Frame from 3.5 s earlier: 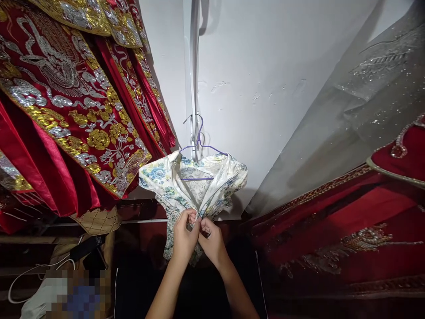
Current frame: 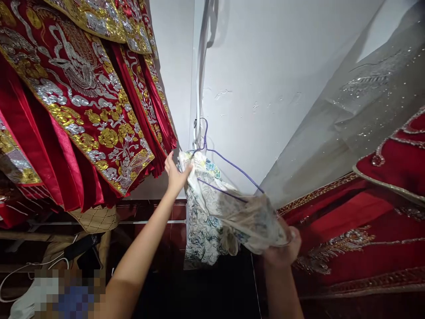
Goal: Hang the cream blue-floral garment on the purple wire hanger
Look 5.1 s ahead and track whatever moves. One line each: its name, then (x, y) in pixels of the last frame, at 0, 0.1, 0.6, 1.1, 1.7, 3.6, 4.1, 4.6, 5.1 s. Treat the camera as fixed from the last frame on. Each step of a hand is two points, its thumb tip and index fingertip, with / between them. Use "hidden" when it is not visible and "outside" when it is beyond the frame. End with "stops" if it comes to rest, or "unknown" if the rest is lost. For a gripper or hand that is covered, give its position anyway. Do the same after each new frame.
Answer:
cream blue-floral garment: (216, 217) (214, 221) (191, 234) (193, 253) (184, 222) (209, 199) (199, 204) (207, 205) (180, 253)
purple wire hanger: (211, 168) (211, 168) (211, 168) (211, 168) (211, 168) (203, 151) (200, 154) (203, 157) (196, 220)
left hand: (190, 166)/(176, 154) (184, 161)/(182, 158) (178, 201)/(185, 200) (198, 229)/(204, 215) (170, 227)/(160, 229) unknown
right hand: (291, 227)/(284, 240) (275, 226)/(276, 246) (204, 206)/(199, 216) (193, 239)/(193, 235) (203, 184)/(197, 181) (260, 161)/(255, 163) (243, 171)/(236, 171) (252, 187)/(247, 189) (209, 212)/(209, 194)

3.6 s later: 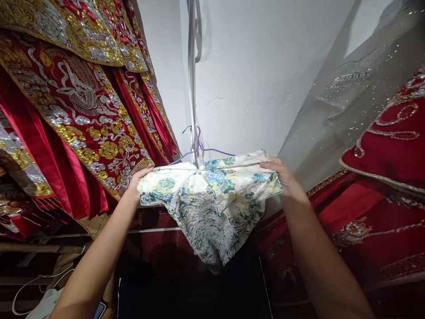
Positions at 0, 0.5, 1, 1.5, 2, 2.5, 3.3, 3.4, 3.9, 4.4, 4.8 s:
cream blue-floral garment: (209, 202) (199, 207) (204, 206) (180, 254) (199, 210) (198, 204) (182, 202) (181, 202) (190, 197) (195, 198) (194, 193)
purple wire hanger: (199, 156) (197, 159) (197, 161) (193, 221) (191, 157) (194, 164) (187, 159) stops
right hand: (254, 161)/(250, 164) (238, 172)/(233, 173) (245, 186)/(242, 189) (207, 214)/(207, 196) (235, 148)/(228, 152) (243, 171)/(237, 174) (191, 222)/(191, 232) (192, 222)/(191, 235) (198, 172)/(199, 182) (196, 168)/(192, 179) (198, 185)/(196, 194)

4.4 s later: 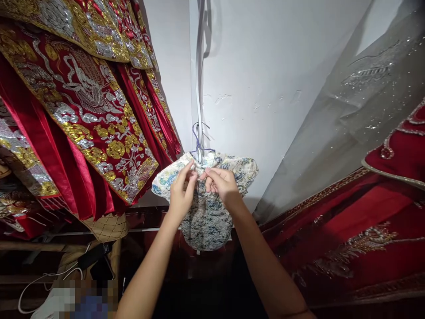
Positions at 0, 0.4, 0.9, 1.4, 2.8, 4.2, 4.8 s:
cream blue-floral garment: (205, 199) (202, 193) (208, 201) (203, 243) (197, 219) (207, 201) (200, 224)
purple wire hanger: (201, 153) (201, 153) (201, 153) (201, 153) (201, 153) (200, 155) (165, 182)
left hand: (196, 179)/(197, 167) (172, 162)/(175, 161) (177, 211)/(178, 210) (202, 214)/(204, 216) (168, 183)/(168, 186) (165, 165)/(163, 165) (169, 170)/(170, 179)
right hand: (206, 168)/(201, 179) (205, 185)/(203, 194) (210, 214)/(209, 227) (206, 218)/(197, 217) (212, 189)/(209, 192) (250, 170)/(241, 169) (226, 198)/(206, 207)

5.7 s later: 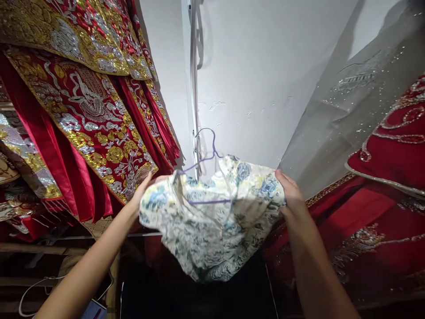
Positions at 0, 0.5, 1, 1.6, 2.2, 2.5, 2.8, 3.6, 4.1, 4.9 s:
cream blue-floral garment: (211, 217) (201, 205) (185, 209) (191, 212) (202, 199) (195, 205) (195, 206) (199, 210) (199, 204) (206, 210)
purple wire hanger: (211, 175) (195, 172) (196, 167) stops
left hand: (158, 174)/(173, 179) (177, 211)/(175, 207) (177, 225)/(176, 217) (177, 226)/(163, 214) (205, 230)/(212, 225) (200, 205)/(203, 202) (192, 167)/(194, 165) (190, 179)/(191, 175) (194, 185)/(194, 184) (207, 217)/(206, 218)
right hand: (274, 172)/(270, 175) (252, 171)/(244, 173) (203, 226)/(203, 226) (202, 222)/(205, 234) (201, 233)/(201, 228) (202, 233)/(211, 240) (198, 240)/(205, 245) (197, 177)/(195, 177) (196, 173)/(196, 177) (238, 151)/(239, 161)

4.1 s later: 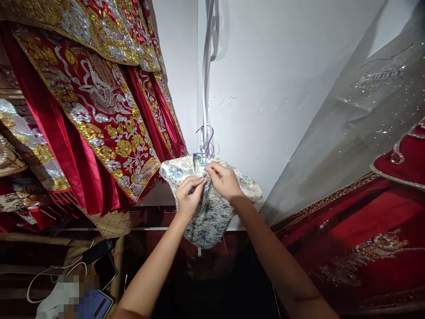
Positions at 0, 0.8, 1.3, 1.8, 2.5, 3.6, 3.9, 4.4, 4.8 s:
cream blue-floral garment: (209, 202) (216, 209) (235, 209) (214, 227) (205, 249) (203, 233) (206, 219) (205, 214) (205, 225)
purple wire hanger: (207, 156) (207, 156) (207, 156) (207, 156) (207, 156) (207, 156) (207, 156) (207, 156) (219, 172)
left hand: (203, 182)/(204, 181) (214, 216)/(213, 216) (191, 169)/(190, 166) (177, 183)/(177, 186) (208, 219)/(205, 212) (174, 230)/(175, 235) (169, 185)/(172, 188) (157, 177)/(162, 173) (182, 168)/(187, 169)
right hand: (206, 170)/(205, 175) (253, 148)/(253, 159) (304, 191)/(313, 202) (244, 226)/(252, 232) (203, 214)/(204, 215) (234, 195)/(229, 193) (240, 197)/(241, 198) (229, 197)/(230, 202) (236, 203)/(225, 190)

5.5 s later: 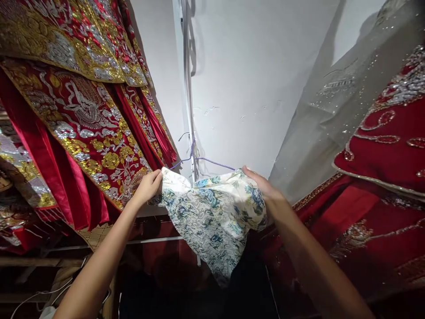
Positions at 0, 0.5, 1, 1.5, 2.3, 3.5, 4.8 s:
cream blue-floral garment: (212, 215) (206, 213) (213, 215) (178, 250) (191, 213) (184, 210) (196, 208)
purple wire hanger: (198, 167) (198, 166) (202, 171) (176, 216) (181, 166) (193, 173) (193, 173)
left hand: (164, 174)/(165, 180) (160, 180)/(161, 183) (174, 175)/(177, 163) (171, 223)/(177, 207) (173, 205)/(158, 191) (185, 225)/(186, 221) (194, 239)/(196, 243)
right hand: (240, 167)/(230, 180) (246, 176)/(231, 182) (254, 198)/(247, 192) (222, 203)/(221, 187) (225, 158)/(224, 166) (187, 226)/(188, 241) (189, 173)/(188, 182)

